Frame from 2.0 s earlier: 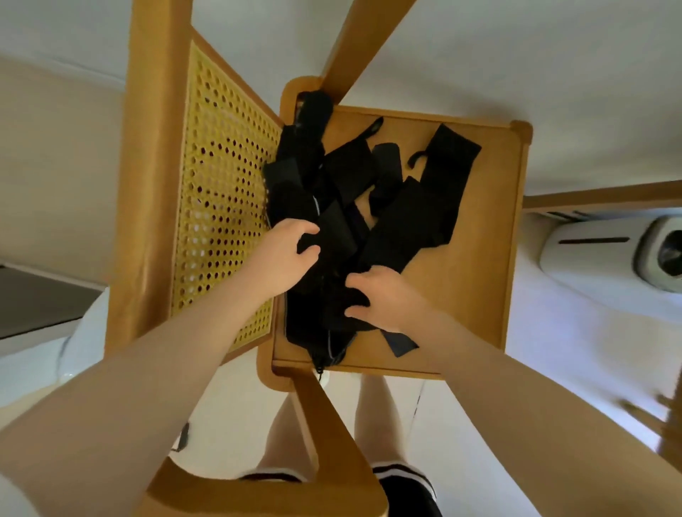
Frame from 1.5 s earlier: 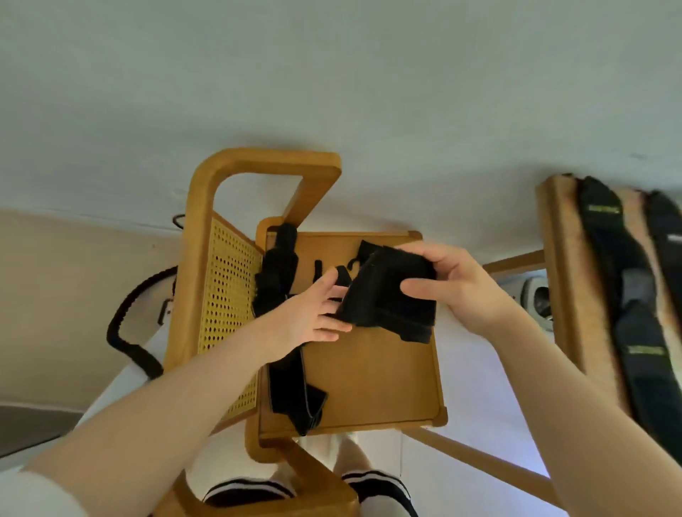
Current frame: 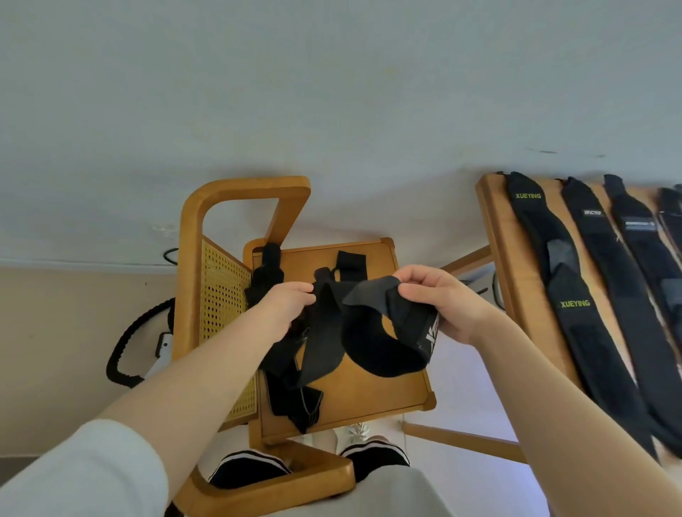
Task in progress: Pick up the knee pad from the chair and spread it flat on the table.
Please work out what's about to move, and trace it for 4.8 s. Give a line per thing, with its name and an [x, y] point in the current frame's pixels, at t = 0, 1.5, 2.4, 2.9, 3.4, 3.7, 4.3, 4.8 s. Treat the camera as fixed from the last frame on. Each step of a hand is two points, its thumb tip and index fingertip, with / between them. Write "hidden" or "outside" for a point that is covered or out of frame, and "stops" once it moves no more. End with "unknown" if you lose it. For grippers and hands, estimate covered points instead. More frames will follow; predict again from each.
black XTEP knee wrap: [378, 336] [409, 358] [631, 495] outside outside outside outside outside
left hand: [312, 298]/[317, 287] [372, 304]/[391, 299] [653, 454]/[668, 403] outside outside outside outside outside
right hand: [396, 288]/[389, 289] [424, 312]/[431, 315] [672, 347]/[664, 350] outside outside outside outside outside

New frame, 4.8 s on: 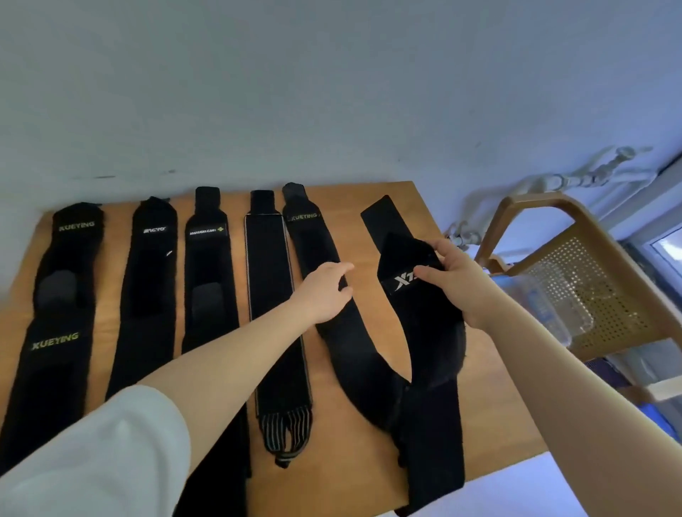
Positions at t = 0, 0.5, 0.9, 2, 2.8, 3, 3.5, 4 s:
black XTEP knee wrap: [432, 341] [380, 304] outside stops
left hand: [354, 284]/[352, 259] [333, 320]/[319, 256] [334, 318]/[320, 254] outside outside outside outside outside
right hand: [412, 267]/[408, 247] [364, 211]/[367, 196] [371, 274]/[362, 250] [35, 461]/[2, 400] outside outside outside outside

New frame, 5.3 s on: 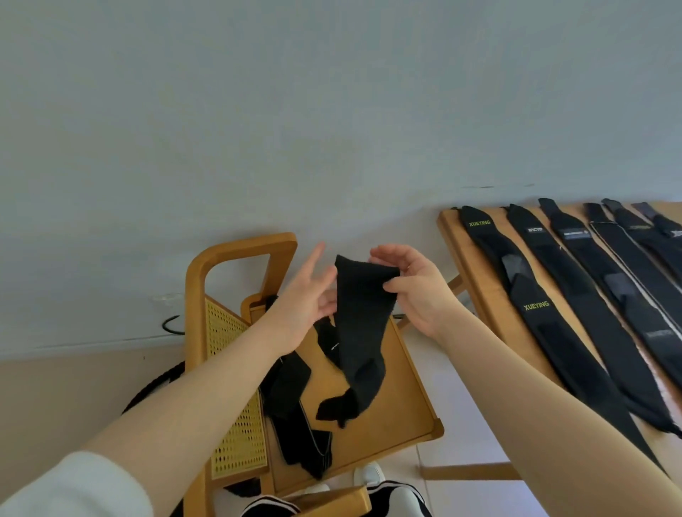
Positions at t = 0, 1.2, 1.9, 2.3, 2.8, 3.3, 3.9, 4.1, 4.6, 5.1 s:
black XTEP knee wrap: [362, 325] [348, 285] [365, 322] [340, 297] [335, 307] [353, 319] [327, 343] [321, 334] [316, 319] [413, 327]
left hand: [344, 269]/[332, 241] [331, 243]/[332, 240] [351, 322]/[346, 305] [332, 275]/[338, 256] [296, 312]/[293, 302] [354, 304]/[356, 262] [342, 305]/[359, 299] [329, 299]/[349, 292] [317, 272]/[324, 265] [418, 272]/[434, 258]
right hand: [384, 289]/[375, 252] [376, 345]/[369, 330] [371, 279]/[366, 269] [349, 337]/[350, 303] [336, 303]/[329, 294] [345, 306]/[351, 299] [347, 338]/[342, 296] [343, 306]/[340, 294] [352, 304]/[355, 291] [437, 274]/[435, 245]

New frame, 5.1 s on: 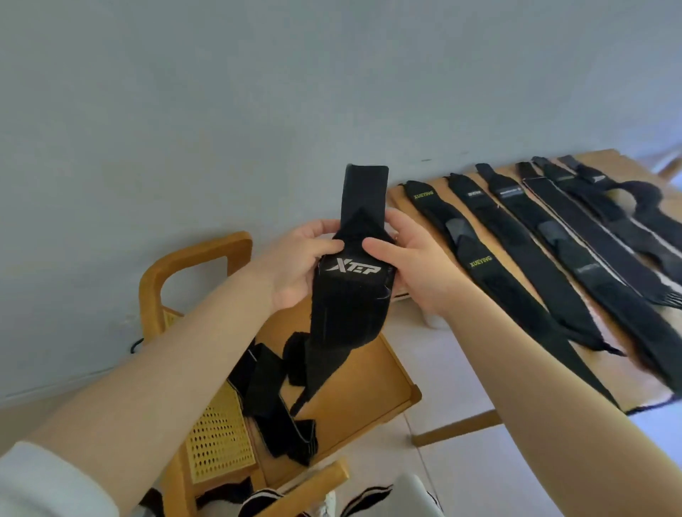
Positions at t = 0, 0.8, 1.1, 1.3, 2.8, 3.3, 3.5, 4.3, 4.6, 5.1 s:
black XTEP knee wrap: [352, 293] outside outside outside outside outside outside outside stops
left hand: [347, 241]/[361, 226] outside outside outside [631, 215]/[614, 175] [628, 212]/[617, 193] [646, 202]/[615, 192] outside/[621, 219] outside/[631, 226] [589, 300]/[552, 260]
right hand: [362, 239]/[357, 212] outside outside outside [652, 208]/[637, 212] [641, 215]/[641, 219] [651, 223]/[661, 232] [679, 249]/[658, 226] [668, 232]/[650, 225] [584, 278]/[566, 281]

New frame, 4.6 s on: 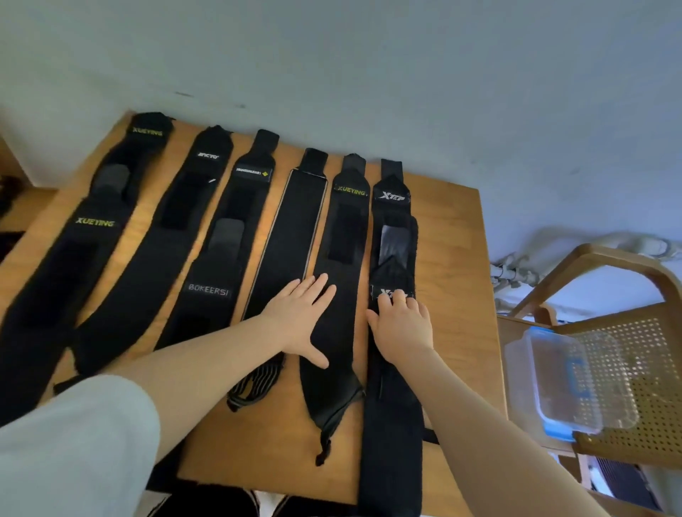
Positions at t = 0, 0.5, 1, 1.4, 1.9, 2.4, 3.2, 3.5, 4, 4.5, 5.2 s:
black INCYO knee wrap: hidden [7, 253] [7, 253] [7, 253] [6, 251] outside outside outside outside outside [91, 357]
left hand: [334, 358]/[333, 277] [16, 302]/outside outside outside outside outside outside outside outside outside [107, 260]/[147, 223]
right hand: [369, 307]/[382, 292] [74, 280]/[90, 279] outside outside outside/[35, 251] outside outside outside outside outside [139, 251]/[167, 247]

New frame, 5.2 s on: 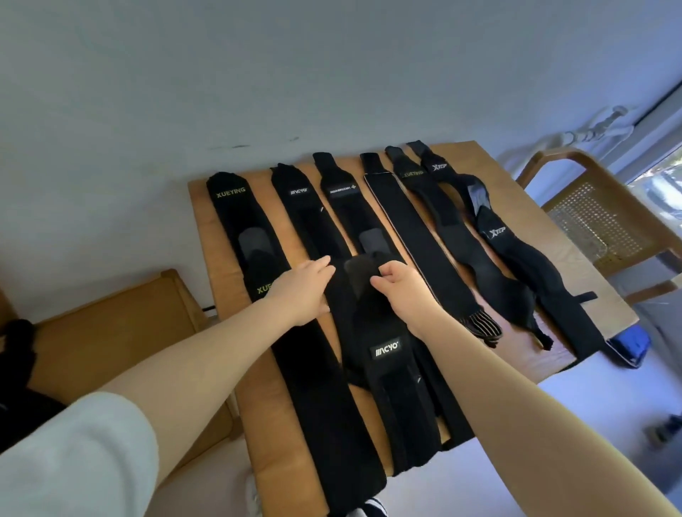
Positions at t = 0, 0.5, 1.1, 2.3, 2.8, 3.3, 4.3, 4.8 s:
black INCYO knee wrap: [394, 373] [372, 333] [374, 336] stops
black white-edged knee wrap bundle: [16, 384] [16, 384] [16, 384] [16, 384] [16, 384] [16, 384] outside outside
left hand: [332, 303]/[336, 260] [330, 298]/[314, 237] [327, 293]/[330, 242] [299, 294]/[306, 261] outside outside outside outside
right hand: [372, 277]/[373, 267] [341, 250]/[342, 246] [336, 253]/[335, 235] [327, 289]/[322, 279] [45, 394]/[58, 387] outside/[10, 469] outside outside

